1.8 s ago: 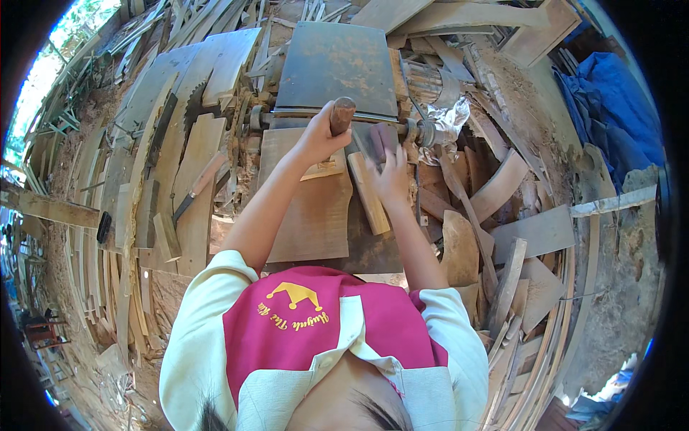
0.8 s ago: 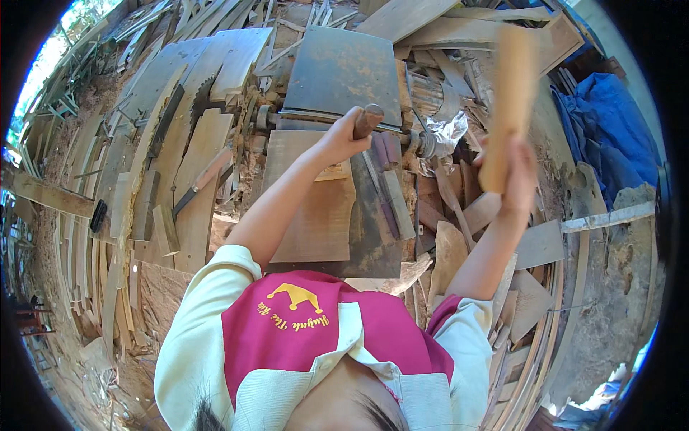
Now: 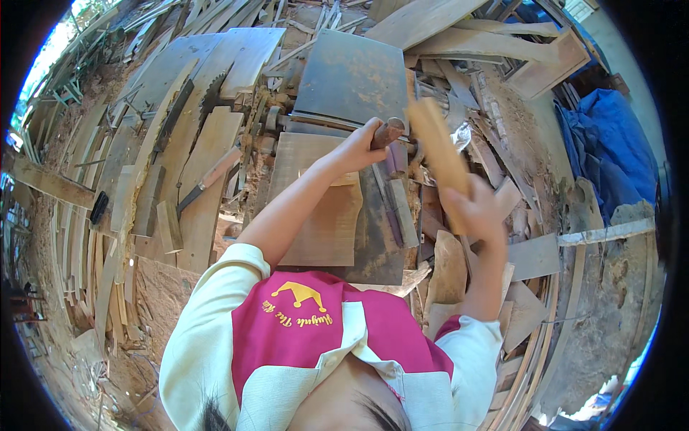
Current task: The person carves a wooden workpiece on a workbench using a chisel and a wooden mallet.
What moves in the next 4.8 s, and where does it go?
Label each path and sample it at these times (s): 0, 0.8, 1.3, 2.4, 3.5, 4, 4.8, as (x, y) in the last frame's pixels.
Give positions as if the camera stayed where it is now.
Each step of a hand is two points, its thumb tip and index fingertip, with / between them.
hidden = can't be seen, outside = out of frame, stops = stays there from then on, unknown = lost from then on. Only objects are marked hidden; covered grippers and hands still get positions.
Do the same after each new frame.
light wooden block mallet: (444, 162) (525, 154) (424, 140) (565, 178) (420, 177) (408, 198) (408, 191)
left hand: (388, 152)/(384, 133) (391, 152)/(387, 136) (390, 151)/(384, 135) (384, 155)/(383, 136) (384, 159)/(379, 145) stops
right hand: (456, 183)/(463, 180) (496, 184)/(487, 162) (474, 159)/(479, 153) (512, 170)/(495, 156) (425, 191)/(431, 193) (405, 214)/(418, 220) (408, 152)/(414, 130)

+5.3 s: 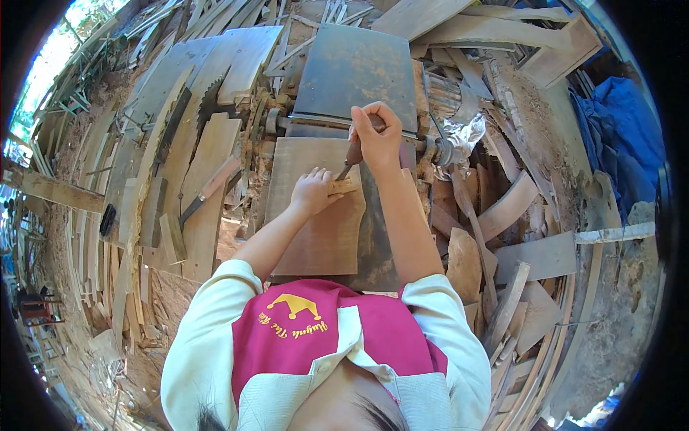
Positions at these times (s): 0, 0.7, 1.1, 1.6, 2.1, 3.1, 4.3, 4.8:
chisel with dark wooden handle: (355, 152) (356, 127) (355, 127) (350, 122) (351, 123) (389, 141) (358, 122) (353, 130)
right hand: (353, 109)/(359, 119) (355, 71)/(358, 85) (354, 64)/(354, 77) (347, 61)/(346, 73) (351, 64)/(352, 77) (413, 96)/(410, 110) (335, 111)/(344, 119) (337, 89)/(342, 97)

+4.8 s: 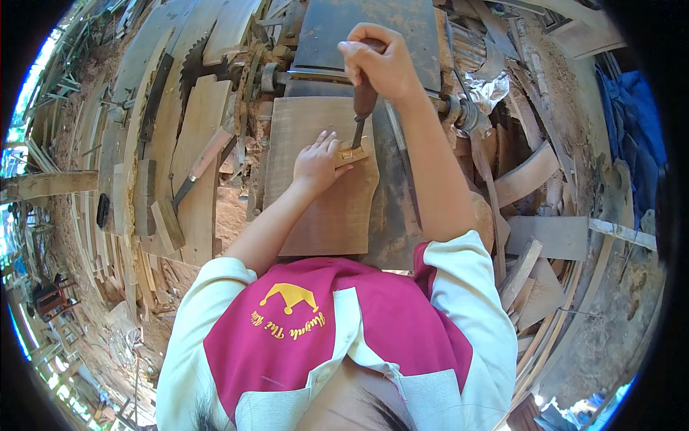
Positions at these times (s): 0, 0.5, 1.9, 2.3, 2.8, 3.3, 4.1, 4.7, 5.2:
chisel with dark wooden handle: (364, 102) (373, 102) (428, 147) (409, 143) (378, 121) (374, 118) (405, 111) (409, 116) (423, 121)
light wooden block mallet: (453, 181) (453, 181) (453, 181) (453, 181) (453, 181) (441, 180) (434, 179) (517, 138) (628, 205)
small wooden workpiece: (346, 157) (347, 156) (348, 157) (350, 155) (350, 155) (352, 170) stops
left hand: (349, 166)/(334, 145) (352, 164)/(337, 144) (347, 168)/(343, 143) (348, 166)/(342, 139) (348, 166)/(341, 139) (383, 152)/(377, 104) (432, 124)/(414, 118) (432, 130)/(415, 122) (438, 138)/(424, 125)
right hand: (342, 48)/(350, 59) (364, 48)/(373, 60) (488, 121)/(480, 129) (447, 108)/(447, 117) (363, 91)/(379, 99) (382, 86)/(393, 73) (443, 199)/(459, 188) (488, 187)/(502, 159) (575, 178)/(569, 150)

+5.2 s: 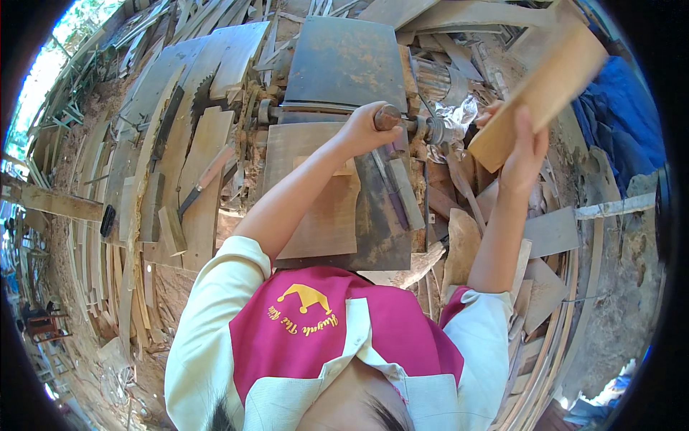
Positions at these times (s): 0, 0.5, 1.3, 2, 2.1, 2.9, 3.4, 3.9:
chisel with dark wooden handle: (385, 121) (382, 120) (366, 133) (364, 111) (364, 112) (395, 128) (410, 148) (407, 134)
light wooden block mallet: (538, 97) (391, 182) (380, 195) stops
left hand: (399, 132)/(387, 124) (399, 132)/(388, 125) (367, 160)/(363, 136) (333, 183)/(324, 162) (333, 182)/(324, 161) (334, 181)/(326, 159) (335, 180)/(327, 157) (331, 185)/(326, 161)
right hand: (498, 111)/(495, 102) (389, 196)/(406, 195) (366, 104)/(371, 107) (375, 55)/(372, 69) (376, 55)/(373, 69) (435, 82)/(429, 89) (464, 123)/(451, 131) (457, 128)/(449, 131)

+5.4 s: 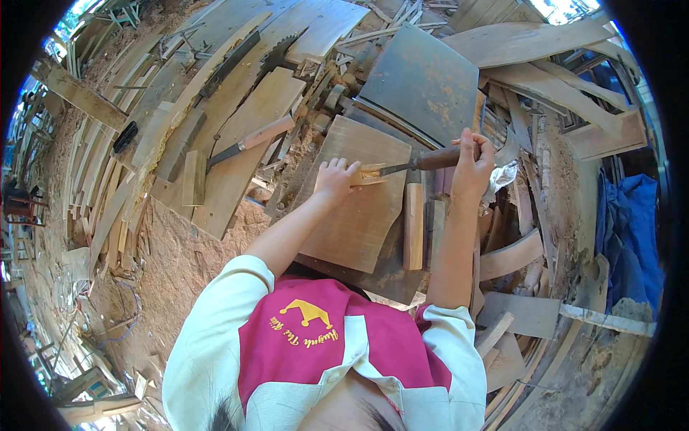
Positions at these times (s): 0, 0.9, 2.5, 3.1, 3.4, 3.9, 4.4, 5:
chisel with dark wooden handle: (428, 161) (415, 157) (443, 156) (439, 145) (449, 149) (452, 157) (444, 151) (429, 134)
long grey-brown block: (437, 232) (437, 232) (440, 229) (477, 201) (546, 187) (503, 181) (501, 211) (474, 214)
broken grey-brown block fragment: hidden hidden hidden hidden hidden hidden (501, 154) (492, 188)
left hand: (358, 189)/(356, 164) (384, 189)/(379, 145) (452, 169)/(443, 150) (451, 159)/(439, 144) (456, 161)/(446, 146) (457, 169)/(448, 153) (454, 165)/(446, 151) (442, 151)/(434, 137)
right hand: (465, 131)/(465, 137) (436, 126)/(444, 139) (428, 240)/(449, 234) (472, 228)/(480, 224) (518, 206)/(521, 193) (506, 202)/(511, 190) (480, 196)/(481, 192) (456, 209)/(463, 210)

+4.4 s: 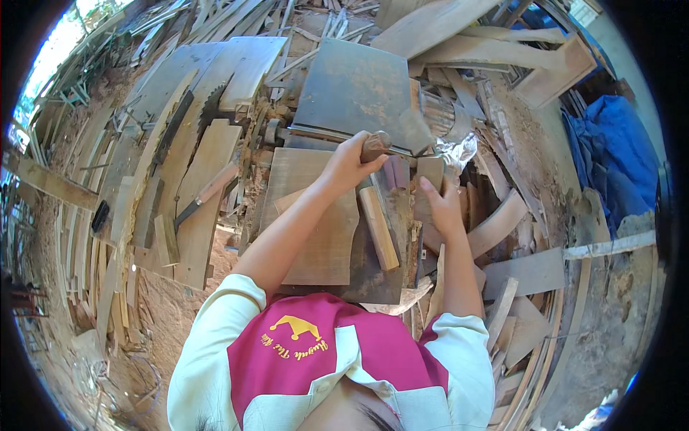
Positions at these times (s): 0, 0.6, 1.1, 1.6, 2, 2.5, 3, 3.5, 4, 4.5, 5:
chisel with dark wooden handle: (372, 149) (353, 139) (356, 144) (356, 146) (354, 145) (355, 147) (362, 148) (368, 147) (372, 148) (364, 142) (363, 144)
light wooden block mallet: (378, 228) (378, 228) (378, 228) (378, 228) (378, 228) (378, 228) (375, 223) (544, 150) (431, 140) (417, 162) (374, 217)
long grey-brown block: (431, 185) (421, 199) (424, 199) (429, 202) (423, 186) (411, 209) (416, 221) stops
broken grey-brown block fragment: (416, 131) (418, 167) (418, 167) (418, 167) (418, 163) (415, 186) stops
left hand: (386, 159)/(375, 148) (370, 150)/(359, 139) (371, 154)/(360, 144) (373, 156)/(361, 145) (371, 156)/(361, 146) (372, 156)/(361, 147) (377, 158)/(366, 147) (381, 157)/(370, 145) (381, 158)/(371, 146) (376, 154)/(367, 140) (375, 158)/(366, 143)
right hand: (424, 178)/(427, 174) (413, 198)/(422, 197) (416, 199)/(424, 199) (419, 204)/(427, 203) (412, 189)/(424, 189) (398, 218)/(415, 214) (375, 248)/(393, 242) (476, 165)/(474, 157) (452, 184)/(456, 170) (423, 191)/(433, 184) (373, 238)/(389, 236)

